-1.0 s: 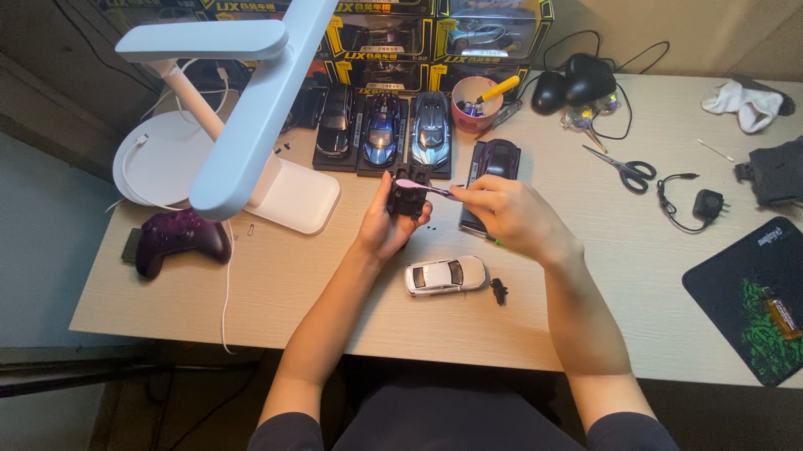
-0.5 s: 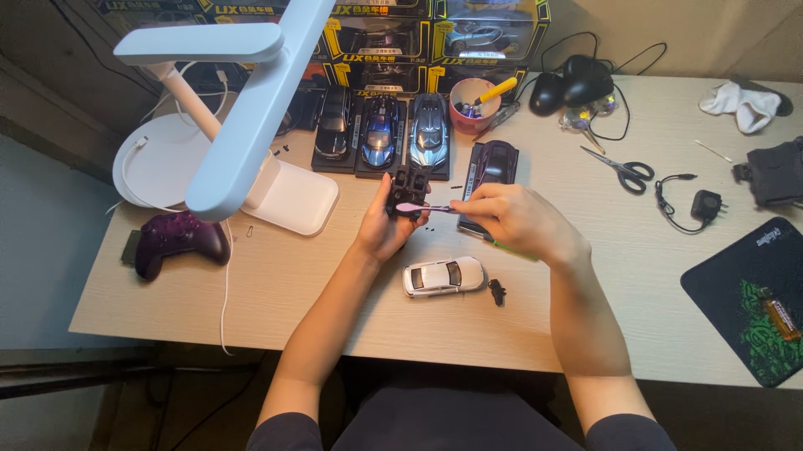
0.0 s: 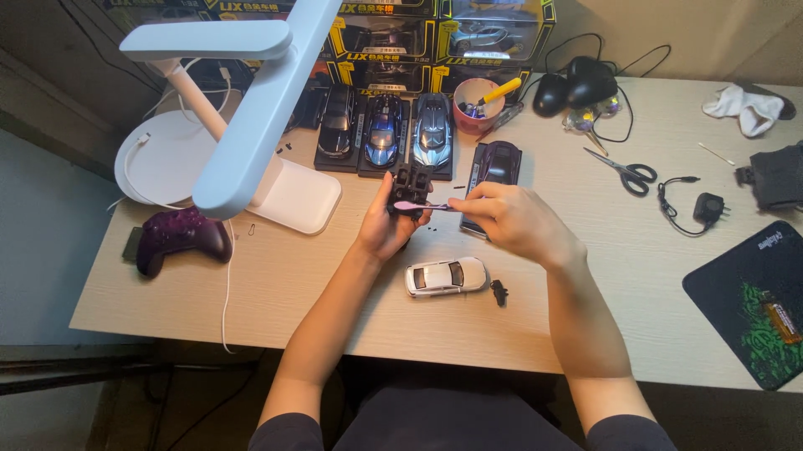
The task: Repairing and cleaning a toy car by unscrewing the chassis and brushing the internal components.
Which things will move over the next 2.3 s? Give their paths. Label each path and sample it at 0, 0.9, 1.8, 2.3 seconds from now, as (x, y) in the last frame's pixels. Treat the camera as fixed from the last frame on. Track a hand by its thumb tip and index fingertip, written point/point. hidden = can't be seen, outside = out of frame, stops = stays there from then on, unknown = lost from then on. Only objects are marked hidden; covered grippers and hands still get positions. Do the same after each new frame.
pink and purple toothbrush: (442, 208) (436, 211) (459, 166) (454, 183)
left hand: (388, 173)/(422, 179) (390, 172)/(422, 178) (381, 170)/(418, 174) (376, 169)/(406, 169)
right hand: (464, 211)/(452, 210) (459, 210)/(449, 212) (484, 186)/(468, 171) (486, 194)/(466, 183)

